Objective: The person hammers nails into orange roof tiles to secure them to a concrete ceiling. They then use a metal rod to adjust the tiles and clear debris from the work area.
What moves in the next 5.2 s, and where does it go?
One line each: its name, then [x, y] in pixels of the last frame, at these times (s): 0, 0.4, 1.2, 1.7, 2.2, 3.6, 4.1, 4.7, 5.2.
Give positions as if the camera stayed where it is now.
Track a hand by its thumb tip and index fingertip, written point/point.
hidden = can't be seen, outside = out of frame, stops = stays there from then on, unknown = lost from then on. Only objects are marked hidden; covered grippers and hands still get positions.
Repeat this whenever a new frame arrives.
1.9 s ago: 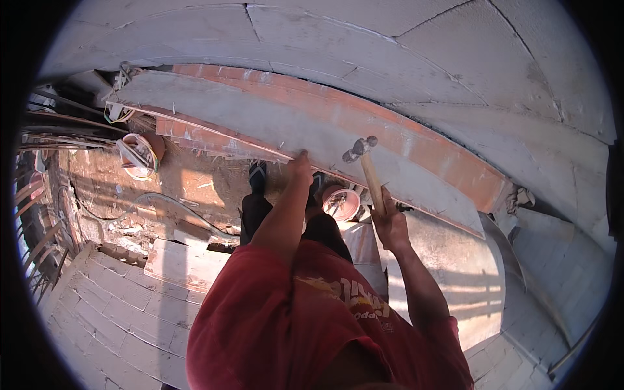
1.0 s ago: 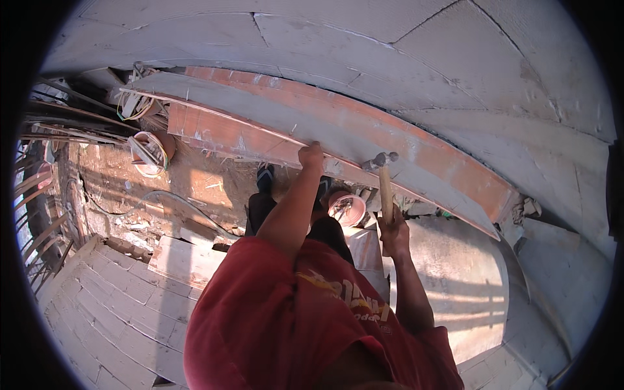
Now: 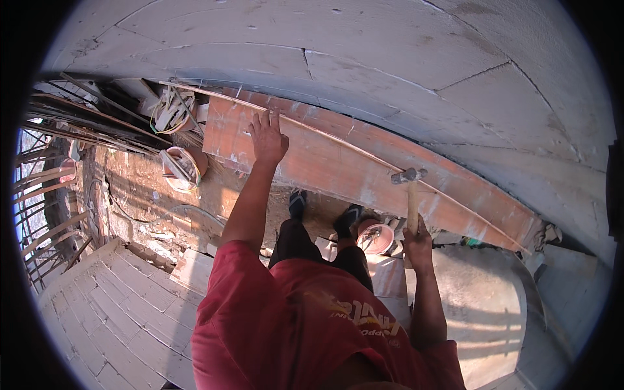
wooden-handled hammer: [412, 207] [411, 211] [395, 168] [371, 176] [364, 202] [345, 165] [377, 232] [399, 251] [406, 262]
long orange plywood board: [336, 161] [329, 162] [316, 157] [311, 155] [314, 165] [306, 156] [307, 165] [348, 176] [363, 164]
left hand: [283, 131]/[279, 114] [298, 127]/[296, 121] [288, 152]/[294, 150] [288, 158]/[295, 156] [289, 165]/[294, 162] [290, 165]/[292, 164] [302, 167]/[302, 166] [377, 167]/[376, 167] [364, 148]/[366, 133]
right hand: [408, 230]/[415, 215] [404, 233]/[408, 232] [379, 200]/[389, 192] [372, 200]/[381, 197] [370, 222]/[378, 216] [333, 195]/[345, 191] [368, 256]/[376, 254] [390, 273]/[395, 273] [399, 279]/[404, 277]

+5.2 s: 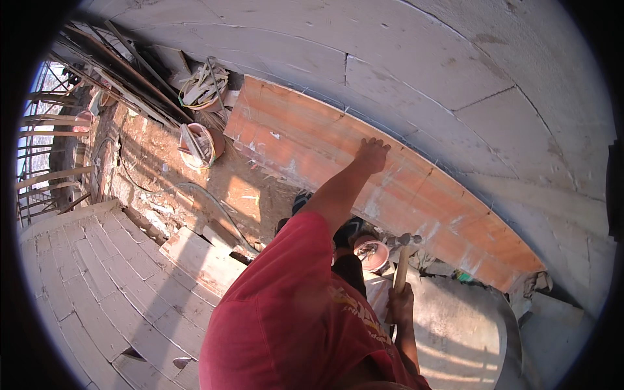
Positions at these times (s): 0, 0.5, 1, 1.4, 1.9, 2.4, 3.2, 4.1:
wooden-handled hammer: [401, 273] [373, 267] [326, 246] [314, 196] [312, 129] [299, 136] [289, 143] [236, 132]
long orange plywood board: [375, 174] [356, 164] [327, 157] [309, 176] [302, 176] [297, 177] [294, 178] [288, 173]
left hand: [379, 158]/[383, 145] [292, 107]/[292, 87] [287, 111]/[290, 105] [269, 146]/[271, 139] [267, 157]/[268, 152] [264, 159]/[266, 157] [264, 163]/[265, 161] [270, 159]/[272, 160]
right hand: [391, 289]/[396, 288] [361, 284]/[369, 285] [313, 267]/[321, 269] [303, 225]/[318, 213] [298, 158]/[320, 136] [283, 166]/[305, 143] [279, 165]/[298, 144] [239, 141]/[247, 119]

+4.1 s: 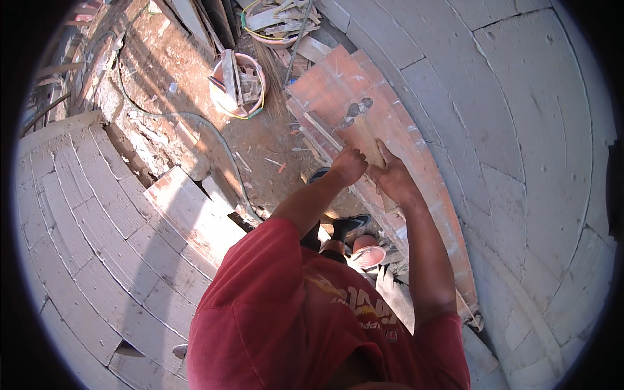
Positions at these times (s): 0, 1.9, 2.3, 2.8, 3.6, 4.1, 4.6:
wooden-handled hammer: [370, 144] [367, 299] [368, 272] [377, 267] hidden hidden hidden
long orange plywood board: [375, 193] [413, 204] [412, 209] [407, 205] [420, 213] stops
thin tie wire: hidden hidden [447, 236] [447, 236] [447, 236] [441, 224] [445, 223]
left hand: [360, 167]/[359, 167] [385, 128]/[392, 118] [387, 108]/[394, 95] [387, 113]/[396, 98] [407, 207]/[422, 198] [439, 213]/[450, 213] [445, 210]/[444, 207]
right hand: [377, 165]/[390, 136] [345, 304]/[348, 302] [346, 273]/[350, 272] [361, 271]/[362, 269] [438, 235]/[445, 235] [436, 223]/[436, 220] [436, 225]/[439, 221]

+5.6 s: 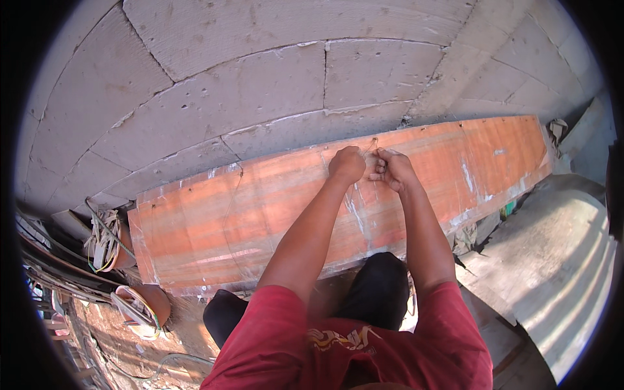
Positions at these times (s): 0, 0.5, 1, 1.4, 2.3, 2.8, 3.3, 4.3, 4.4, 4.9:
thin tie wire: [372, 154] [378, 145] [377, 138] [373, 139] [363, 145] [463, 274] hidden hidden hidden hidden
thin tie wire: [465, 139] [465, 139] [465, 139] [465, 139] [465, 139] [465, 139] [465, 139] [467, 126] [464, 123] [468, 127]
left hand: [360, 161]/[359, 157] [354, 167]/[355, 163] [357, 167]/[359, 165] [354, 168]/[356, 165] [354, 167]/[353, 167] [378, 199]/[376, 184] [392, 205]/[392, 179] [399, 212]/[396, 185] [398, 212]/[394, 185] unknown
right hand: [382, 153]/[378, 156] [390, 152]/[393, 154] [397, 135]/[399, 135] [385, 130]/[387, 130] [373, 140]/[379, 141] [471, 281]/[469, 280] [479, 258]/[486, 251] [470, 122]/[469, 124] [467, 120]/[466, 121] [470, 124]/[473, 126]

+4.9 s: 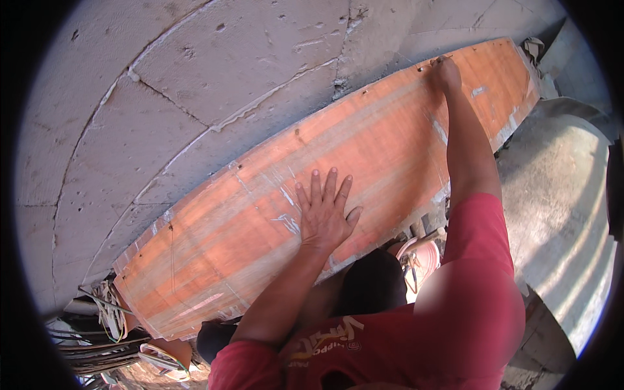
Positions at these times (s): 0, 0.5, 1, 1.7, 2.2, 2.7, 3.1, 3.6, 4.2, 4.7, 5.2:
thin tie wire: [431, 65] [425, 84] [432, 77] [427, 76] [431, 73] [414, 72] [416, 61] [432, 65] [426, 85] [428, 75] [432, 64]
right hand: [433, 61]/[437, 63] [427, 90]/[429, 88] [428, 42]/[443, 57] [417, 95]/[419, 98] [428, 79]/[432, 79] [418, 74]/[420, 76] [422, 58]/[423, 61] [439, 68]/[440, 68] [418, 104]/[421, 105] [429, 75]/[436, 78] [435, 64]/[436, 65]

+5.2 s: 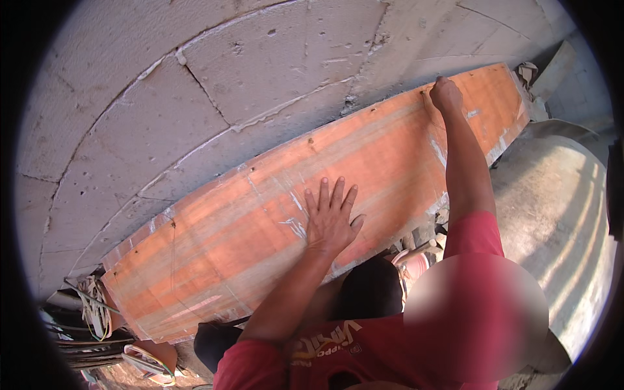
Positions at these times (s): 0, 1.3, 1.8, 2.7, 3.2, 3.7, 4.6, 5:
thin tie wire: [431, 87] [430, 93] [427, 97] stops
right hand: [433, 86]/[434, 88] [432, 93]/[432, 93] [440, 111]/[439, 106] [432, 105]/[434, 108] [430, 110]/[431, 114] [437, 102]/[437, 105] [432, 97]/[432, 97] [422, 105]/[422, 110]

